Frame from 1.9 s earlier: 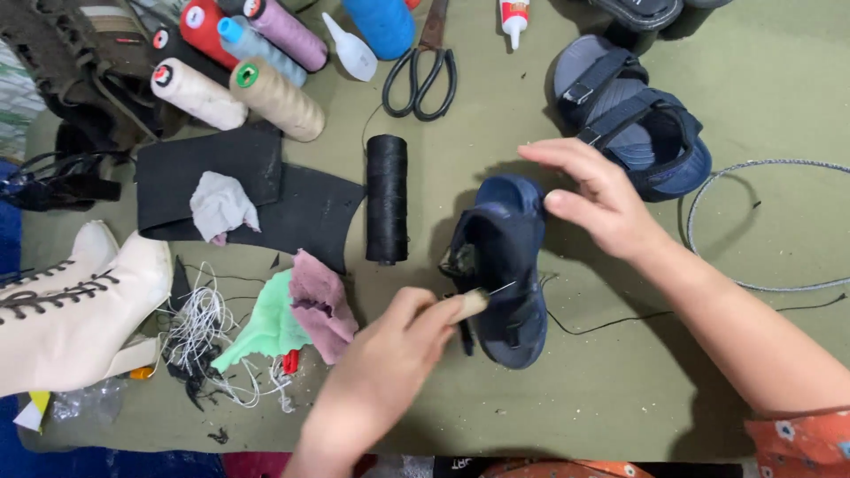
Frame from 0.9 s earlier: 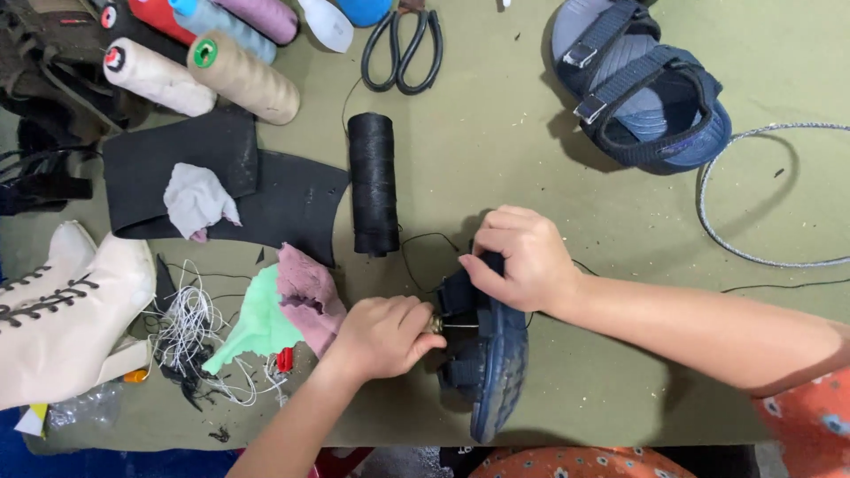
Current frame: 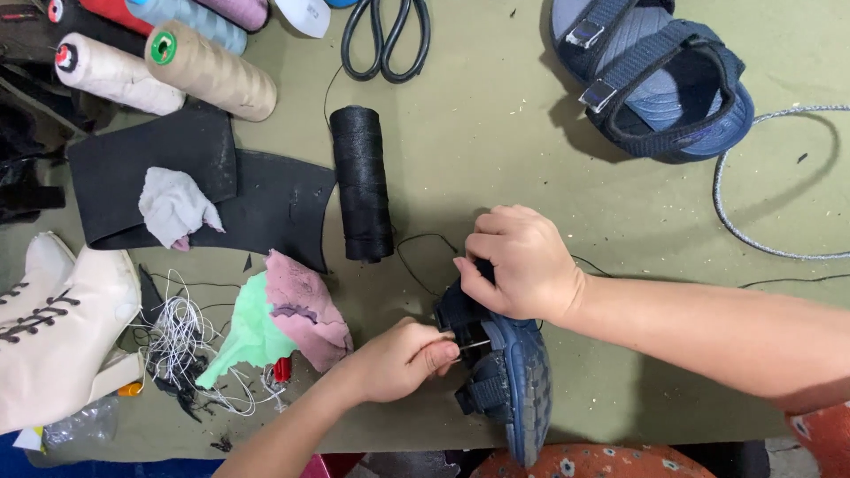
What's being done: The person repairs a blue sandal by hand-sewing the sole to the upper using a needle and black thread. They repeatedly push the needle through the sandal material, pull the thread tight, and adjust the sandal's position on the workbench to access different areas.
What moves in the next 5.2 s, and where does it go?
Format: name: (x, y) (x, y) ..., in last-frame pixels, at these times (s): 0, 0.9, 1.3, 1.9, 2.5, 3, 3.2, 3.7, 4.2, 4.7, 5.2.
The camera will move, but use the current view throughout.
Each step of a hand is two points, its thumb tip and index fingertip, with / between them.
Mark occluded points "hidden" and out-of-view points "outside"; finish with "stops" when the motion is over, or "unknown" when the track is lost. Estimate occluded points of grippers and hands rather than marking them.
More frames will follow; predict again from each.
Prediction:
blue sandal: (507, 358) (504, 360) (505, 362) (486, 350) (497, 357) (506, 356) (507, 353) (508, 355) (505, 355) (533, 328) (514, 293)
wooden-handled sewing awl: (449, 351) (440, 343) (445, 355) (422, 330) (431, 340) (441, 340) (440, 344) (445, 346) (454, 350) (481, 360) (485, 363)
left hand: (455, 347)/(432, 373) (449, 351)/(412, 354) (449, 349)/(416, 379) (429, 344)/(413, 330) (438, 348)/(400, 355) (451, 348)/(412, 352) (454, 351)/(413, 363) (457, 355)/(421, 362) (459, 344)/(427, 386) (474, 380)/(458, 382) (495, 375)/(484, 363)
right hand: (460, 259)/(488, 267) (450, 264)/(476, 270) (445, 267)/(472, 274) (439, 263)/(460, 268) (443, 260)/(470, 274) (446, 262)/(475, 273) (446, 261)/(475, 270) (449, 258)/(479, 268) (449, 262)/(477, 270) (575, 242)/(562, 215) (575, 363)/(522, 261)

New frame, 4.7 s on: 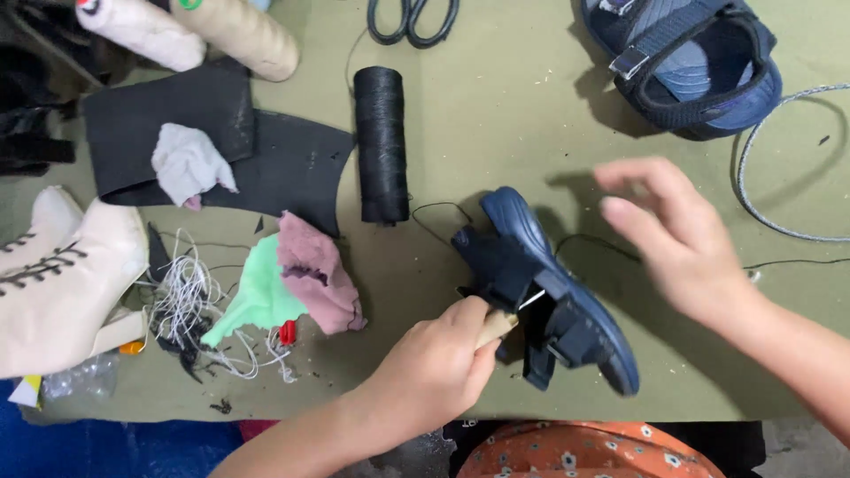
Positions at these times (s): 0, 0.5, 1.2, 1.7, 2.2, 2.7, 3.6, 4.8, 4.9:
blue sandal: (551, 295) (538, 253) (544, 209) (487, 135) (472, 119) (502, 161) (576, 332) (566, 330) (571, 327)
wooden-handled sewing awl: (497, 325) (502, 327) (534, 281) (481, 185) (482, 190) (484, 194) (506, 331) (493, 321) (497, 312)
left hand: (489, 344)/(473, 345) (511, 338)/(500, 327) (548, 296)/(525, 265) (483, 204)/(453, 189) (491, 171)/(493, 172) (483, 216)/(466, 214) (518, 346)/(488, 332) (499, 332)/(479, 324) (504, 321)/(488, 306)
right hand: (599, 208)/(587, 183) (602, 312)/(546, 225) (576, 263)/(591, 189) (515, 147)/(536, 121) (527, 122)/(544, 108) (537, 183)/(583, 177) (529, 220)/(560, 247) (501, 227)/(528, 247) (498, 223)/(528, 238)

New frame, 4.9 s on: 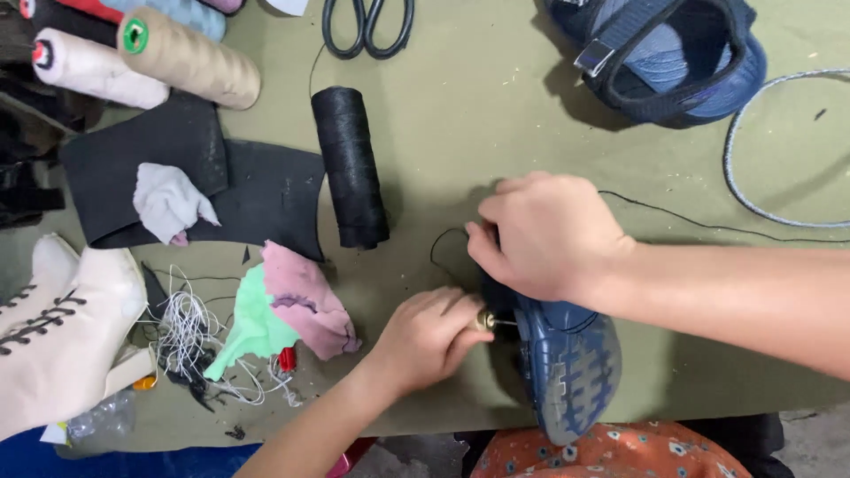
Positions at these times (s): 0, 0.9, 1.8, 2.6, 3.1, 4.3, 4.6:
blue sandal: (560, 332) (627, 288) (536, 233) (473, 153) (464, 161) stops
wooden-handled sewing awl: (485, 320) (544, 245) (477, 271) (479, 224) (478, 230) (485, 259) (475, 234)
left hand: (492, 331)/(476, 314) (554, 252)/(553, 219) (500, 282)/(464, 258) (473, 219)/(502, 215) (480, 237)/(485, 230) (465, 249)/(502, 257) (489, 246)/(466, 234)
right hand: (475, 228)/(510, 240) (538, 137)/(612, 188) (523, 216)/(538, 180) (519, 175)/(529, 137) (510, 175)/(521, 141) (530, 178)/(518, 149) (521, 171)/(519, 145)

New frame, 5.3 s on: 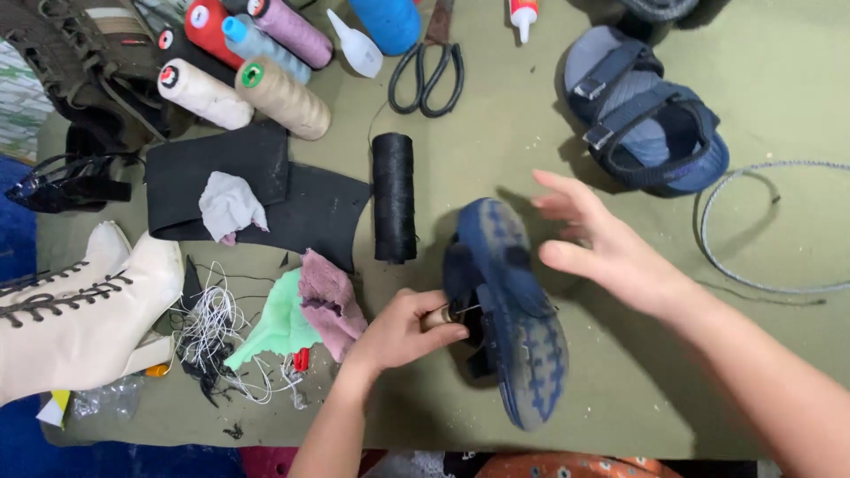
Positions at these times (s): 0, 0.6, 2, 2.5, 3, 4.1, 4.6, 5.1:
blue sandal: (509, 308) (581, 339) (581, 329) (587, 324) (586, 327) (577, 324) (642, 259) (668, 283)
wooden-handled sewing awl: (440, 316) (508, 336) (515, 334) (519, 341) (526, 347) (519, 321) hidden hidden
left hand: (469, 330)/(427, 329) (519, 349)/(512, 329) (521, 342)/(522, 338) (528, 341)/(532, 359) (530, 344)/(538, 361) (519, 321)/(493, 328) (595, 247)/(579, 224) (610, 262)/(587, 257)
right hand: (539, 253)/(530, 187) (543, 261)/(551, 228) (541, 245)/(545, 232) (544, 243)/(549, 231) (544, 239)/(547, 229) (553, 229)/(561, 197) (632, 306)/(692, 160) (690, 307)/(749, 188)

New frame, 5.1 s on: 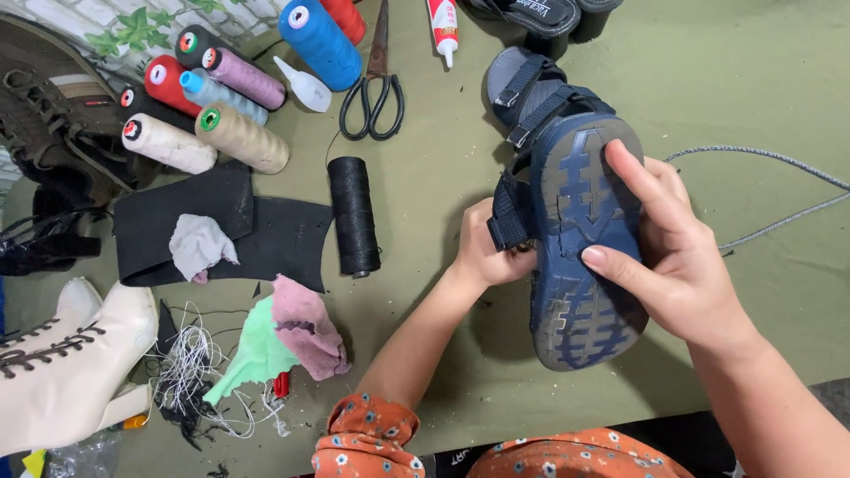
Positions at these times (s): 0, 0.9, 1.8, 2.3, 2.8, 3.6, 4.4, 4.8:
blue sandal: (582, 242) (573, 297) (562, 322) (569, 306) (518, 300) (553, 265) (562, 257) (560, 259)
wooden-handled sewing awl: hidden hidden hidden (502, 316) (476, 313) hidden hidden hidden
left hand: (540, 237)/(522, 237) (538, 301)/(551, 278) (504, 306)/(479, 314) (513, 313)/(472, 331) (477, 309)/(455, 309) (535, 298)/(505, 294) (524, 299)/(530, 308) (529, 313)/(529, 324)
right hand: (592, 253)/(613, 149) (559, 247)/(568, 206) (540, 264)/(556, 241) (551, 242)/(556, 210) (515, 200)/(509, 226) (538, 170)/(524, 209) stops

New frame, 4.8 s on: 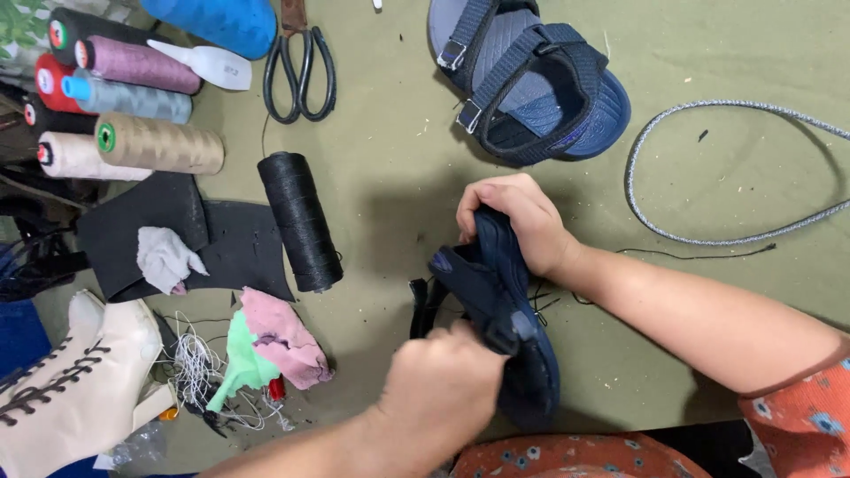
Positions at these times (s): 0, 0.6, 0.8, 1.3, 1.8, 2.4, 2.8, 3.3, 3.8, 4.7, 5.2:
blue sandal: (507, 308) (408, 298) (396, 302) (396, 315) (394, 311) (390, 313) (387, 308) (387, 307) (372, 291) (361, 277) (335, 254)
wooden-handled sewing awl: hidden (376, 319) (363, 324) (373, 331) (373, 329) (376, 331) (377, 330) (378, 327) (382, 321) (383, 307) (361, 276)
strand of black thread: (684, 258) (684, 258) (499, 278) (500, 198) (477, 182) (472, 204) (483, 214) (493, 227) (513, 214) (470, 216) (427, 178)
left hand: (483, 357)/(482, 371) (388, 337)/(381, 328) (382, 339)/(375, 329) (388, 339)/(361, 371) (386, 335)/(363, 362) (384, 344)/(376, 344) (379, 339)/(377, 336) (380, 337)/(378, 326) (380, 336)/(373, 328) (375, 325)/(362, 313) (360, 294)/(338, 279)
right hand: (475, 189)/(469, 235) (430, 272)/(404, 240) (468, 327)/(453, 302) (479, 285)/(467, 288) (385, 205)/(382, 226) (417, 280)/(396, 268) (429, 301)/(409, 274) (434, 304)/(425, 294) (457, 286)/(449, 281) (426, 296)/(414, 277) (378, 271)/(376, 236)

